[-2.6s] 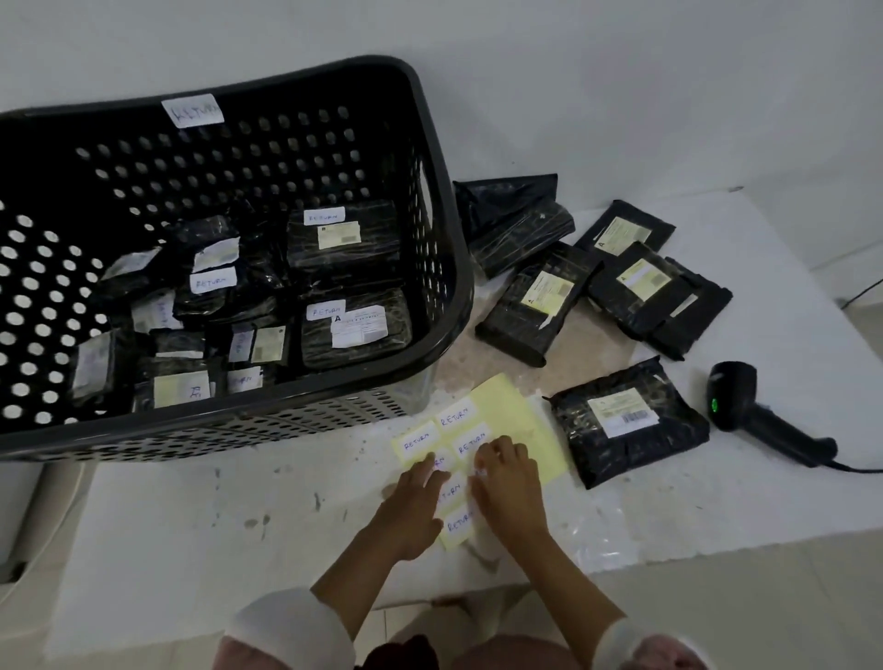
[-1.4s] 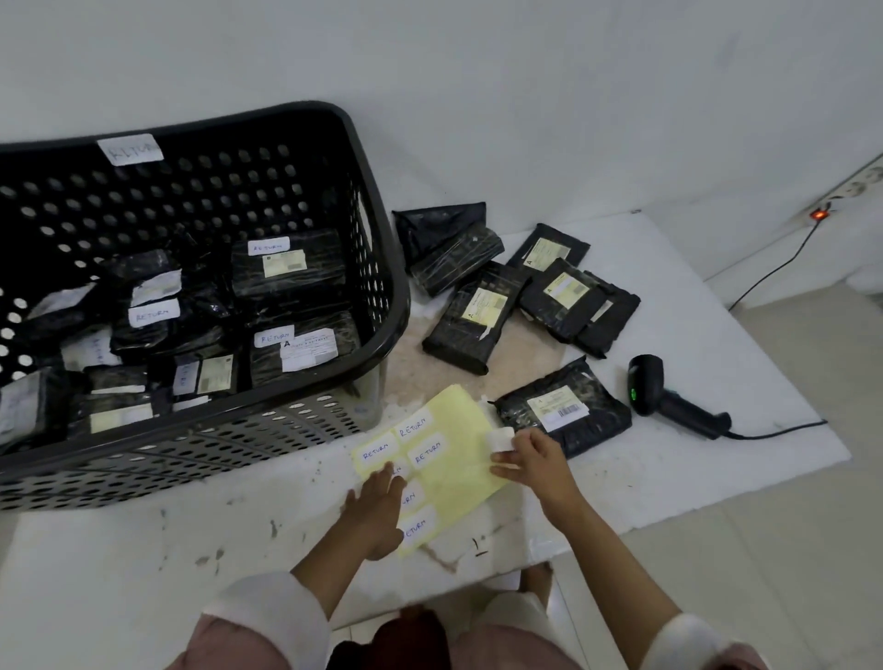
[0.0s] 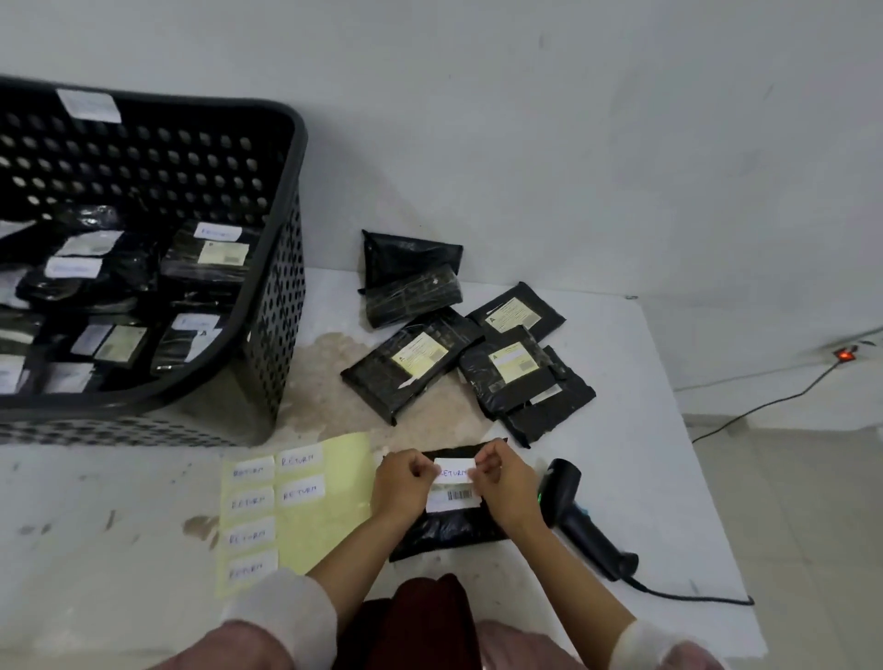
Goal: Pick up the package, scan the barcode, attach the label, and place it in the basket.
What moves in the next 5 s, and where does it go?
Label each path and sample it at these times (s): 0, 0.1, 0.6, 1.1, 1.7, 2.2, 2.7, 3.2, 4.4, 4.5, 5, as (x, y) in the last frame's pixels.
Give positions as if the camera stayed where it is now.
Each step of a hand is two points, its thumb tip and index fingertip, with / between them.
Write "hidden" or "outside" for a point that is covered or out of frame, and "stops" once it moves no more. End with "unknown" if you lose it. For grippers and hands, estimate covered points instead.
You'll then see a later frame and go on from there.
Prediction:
black package with white barcode label: (448, 503) (448, 503) (448, 503) (452, 497) (461, 472) (502, 319) (441, 297) (151, 230) (183, 334) (193, 329) (192, 323)
white RETURN sticker: (454, 471) (453, 475) (452, 476) (450, 479) (459, 440) (500, 298) (438, 260) (191, 201) (199, 319) (206, 314) (203, 313)
left hand: (436, 462)/(435, 473) (436, 466)/(435, 477) (433, 470)/(431, 473) (441, 479)/(385, 437) (444, 439)/(427, 412) (507, 288)/(434, 233) (404, 224)/(387, 230) (111, 197)/(80, 134) (177, 360)/(172, 350) (187, 360)/(192, 342) (208, 222)/(219, 234)
right hand: (473, 472)/(478, 464) (475, 474)/(480, 465) (471, 473)/(477, 469) (472, 476)/(483, 467) (473, 433)/(507, 406) (528, 293)/(567, 279) (489, 237)/(497, 254) (208, 169)/(245, 188) (186, 185)/(235, 197) (185, 187)/(233, 197) (209, 194)/(229, 190)

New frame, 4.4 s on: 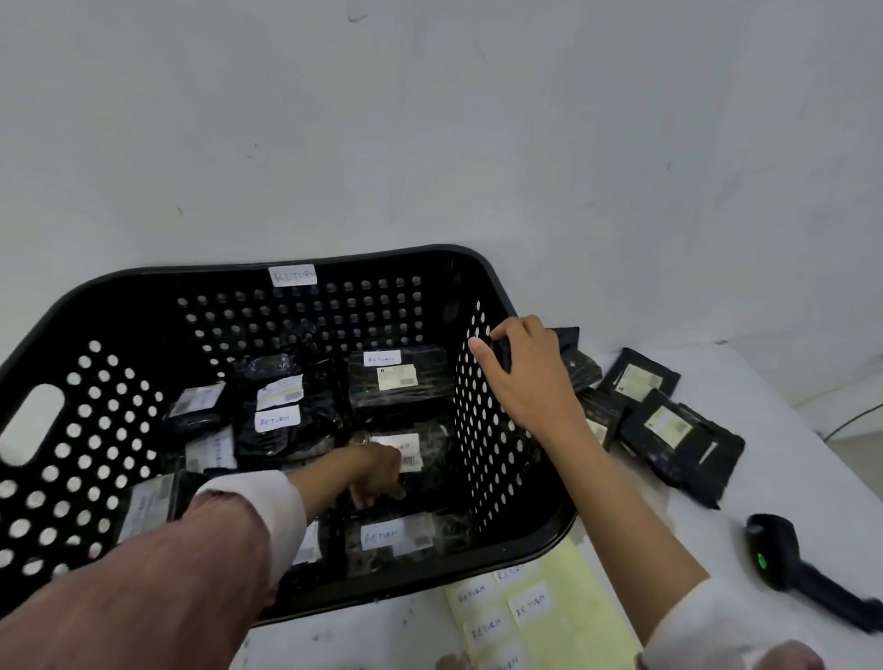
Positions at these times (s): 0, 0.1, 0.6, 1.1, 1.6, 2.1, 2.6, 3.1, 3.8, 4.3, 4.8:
flat black package with large yellow label: (639, 380) (639, 380) (639, 380) (639, 380) (639, 380) (633, 379) (673, 337) (711, 398) (673, 457) (648, 427) (644, 431)
black corded barcode scanner: (800, 571) (800, 571) (800, 571) (800, 571) (800, 571) (800, 571) (800, 571) (800, 571) (818, 562) outside outside
left hand: (402, 491)/(387, 482) (408, 489)/(399, 470) (450, 360)/(456, 368) (699, 354)/(709, 363) (678, 421)/(676, 425) (668, 413)/(661, 409) (700, 431)/(679, 429) (694, 414)/(680, 409) (675, 482)/(638, 464) (657, 456)/(620, 435) (654, 460)/(614, 436)
right hand: (475, 338)/(490, 337) (474, 339)/(489, 337) (491, 341)/(498, 334) (681, 472)/(680, 479) (725, 426)/(721, 433) (655, 384)/(668, 359) (687, 337)/(702, 323) (767, 396)/(756, 390) (818, 589)/(811, 569) outside outside

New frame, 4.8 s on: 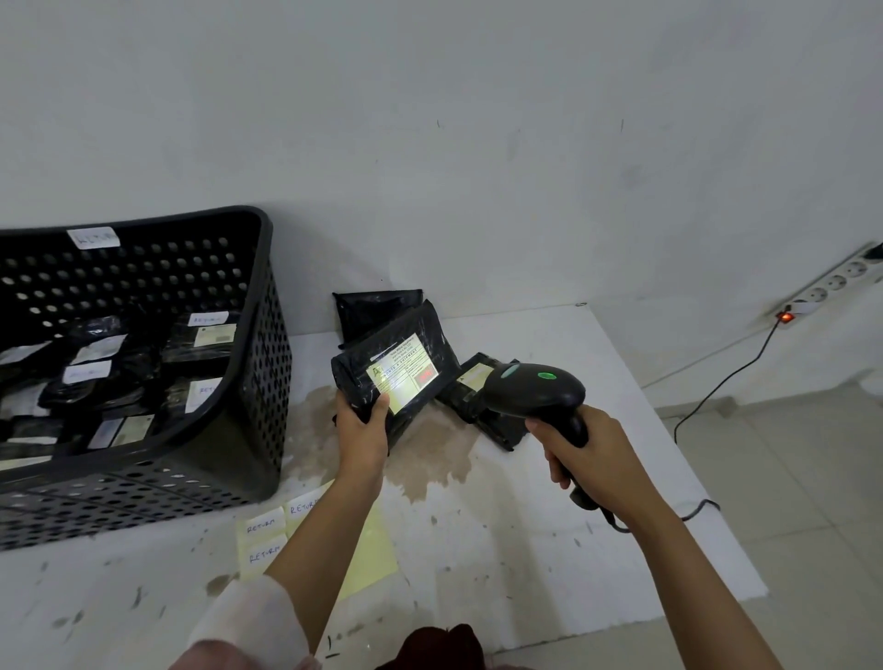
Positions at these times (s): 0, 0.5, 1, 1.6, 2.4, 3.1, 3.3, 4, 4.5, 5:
flat black package with large yellow label: (396, 372) (410, 390) (444, 503) (459, 504) stops
black corded barcode scanner: (550, 412) (547, 424) (553, 502) (567, 499) stops
white RETURN sticker: (311, 535) (311, 535) (311, 535) (311, 535) (311, 535) (305, 540) (311, 538) (333, 532) (404, 517) (388, 493)
left hand: (384, 394)/(361, 376) (396, 406)/(381, 401) (424, 501)/(415, 498) (362, 554)/(375, 538) (254, 594)/(270, 565) (263, 605)/(273, 547) (260, 608)/(273, 547) (256, 615)/(272, 548) (271, 573)/(270, 549) (388, 501)/(391, 517)
right hand: (531, 418)/(548, 448) (531, 435)/(541, 453) (541, 526)/(562, 510) (557, 506)/(583, 489) (283, 545)/(304, 532) (316, 528)/(316, 537) (284, 535)/(310, 532) (339, 530)/(344, 533) (410, 514)/(405, 523) (380, 528)/(380, 506)

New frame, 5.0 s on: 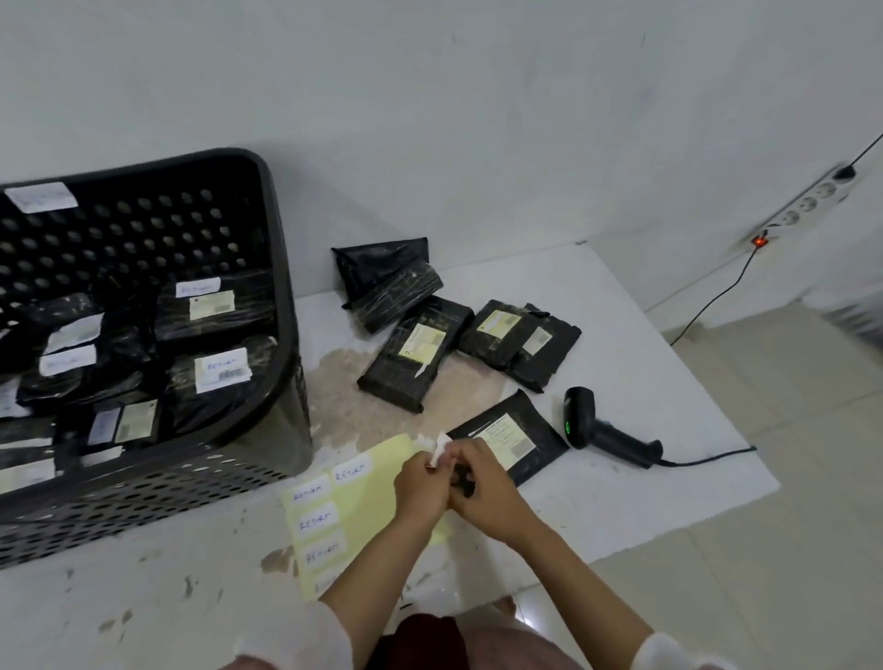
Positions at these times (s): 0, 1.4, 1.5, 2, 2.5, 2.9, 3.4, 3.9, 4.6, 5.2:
flat black package with large yellow label: (508, 441) (508, 441) (508, 441) (508, 441) (508, 441) (508, 441) (508, 441) (493, 436) (497, 359) (234, 272)
white RETURN sticker: (441, 449) (503, 410) (505, 417) (499, 437) (499, 439) (499, 438) (498, 438) (486, 423) (491, 339) (223, 250)
left hand: (443, 456)/(448, 471) (486, 414)/(485, 410) (487, 421)/(477, 418) (483, 446)/(474, 442) (485, 447)/(478, 445) (484, 442)/(472, 434) (510, 483)/(479, 440) (474, 430)/(436, 428) (471, 310)/(429, 319) (201, 252)/(162, 212)
right hand: (444, 483)/(440, 462) (518, 400)/(522, 404) (521, 407)/(519, 405) (519, 425)/(524, 421) (523, 467)/(520, 434) (508, 475)/(516, 416) (506, 479)/(519, 418) (505, 458)/(503, 411) (500, 318)/(522, 309) (298, 215)/(314, 212)

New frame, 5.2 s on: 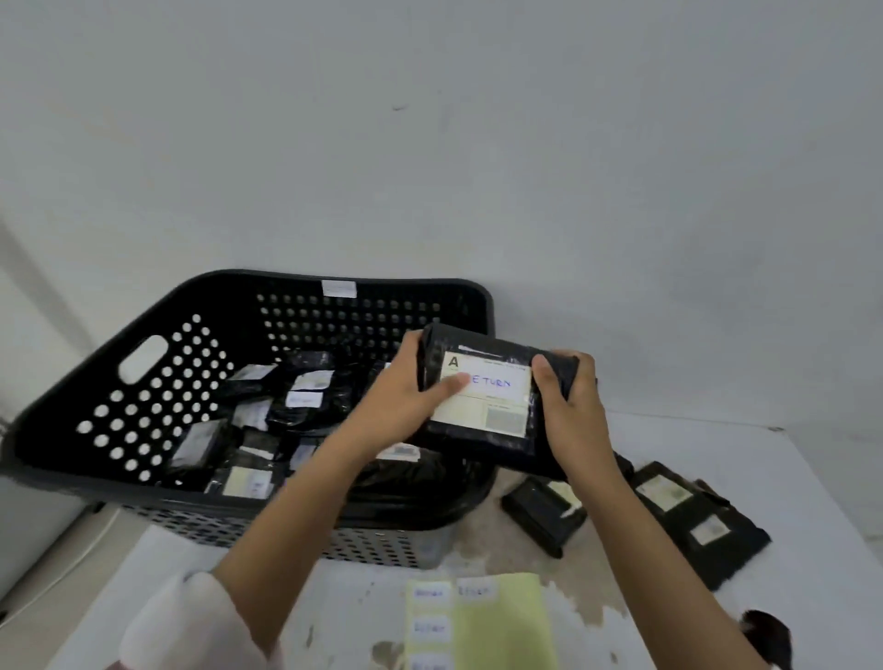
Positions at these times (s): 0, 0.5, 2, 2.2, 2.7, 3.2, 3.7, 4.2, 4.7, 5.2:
flat black package with large yellow label: (493, 398) (361, 472) (385, 497) stops
small black package with yellow label: (662, 499) (662, 499) (662, 499) (662, 499) (662, 499) (663, 498) (673, 442) (647, 408) (658, 420) (647, 578)
black corded barcode scanner: (767, 638) (767, 638) (767, 638) (767, 638) outside outside (857, 529) (847, 506) (870, 527) (782, 664)
white RETURN sticker: (491, 380) (378, 462) (384, 503) stops
left hand: (469, 374)/(448, 337) (336, 454)/(339, 432) (449, 357)/(463, 356) (561, 357)/(587, 364) (728, 604)/(721, 582) (667, 522)/(658, 523) (650, 477)/(654, 465) (621, 452)/(620, 433) (631, 463)/(634, 445) (621, 598)/(619, 588)
right hand: (537, 359)/(546, 358) (451, 376)/(469, 372) (476, 364)/(477, 362) (558, 442)/(565, 432) outside/(795, 654) outside/(797, 662) (843, 522)/(839, 551) (828, 500)/(828, 534) (849, 521)/(850, 561) outside

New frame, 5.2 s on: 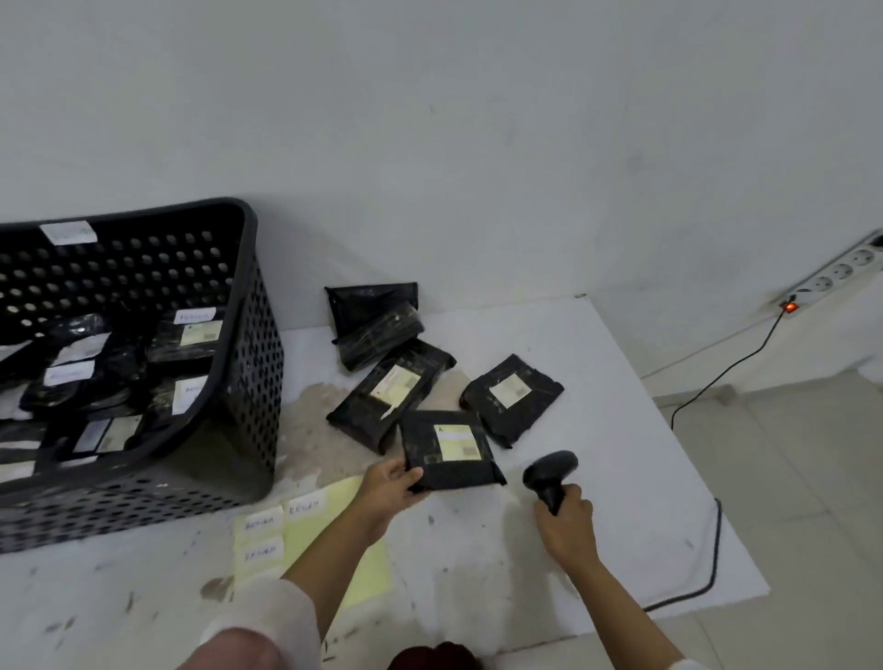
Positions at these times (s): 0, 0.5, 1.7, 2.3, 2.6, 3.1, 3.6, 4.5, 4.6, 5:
small black package with yellow label: (450, 449) (453, 481) stops
white RETURN sticker: (306, 506) (306, 506) (306, 506) (293, 515) (291, 514) (327, 508) (378, 481) (390, 528) (392, 525) (430, 483)
left hand: (418, 473)/(423, 465) (406, 507)/(399, 488) (246, 593)/(262, 523) (243, 600)/(262, 525) (234, 604)/(261, 526) (223, 605)/(261, 525) (229, 594)/(265, 526) (377, 528)/(375, 525) (391, 533)/(384, 518) (413, 481)/(408, 483)
right hand: (539, 506)/(554, 500) (535, 527)/(559, 500) (279, 526)/(294, 505) (299, 513)/(292, 500) (294, 508)/(288, 500) (328, 498)/(322, 502) (370, 481)/(369, 487) (376, 534)/(392, 493) (377, 530)/(396, 488) (441, 489)/(445, 467)

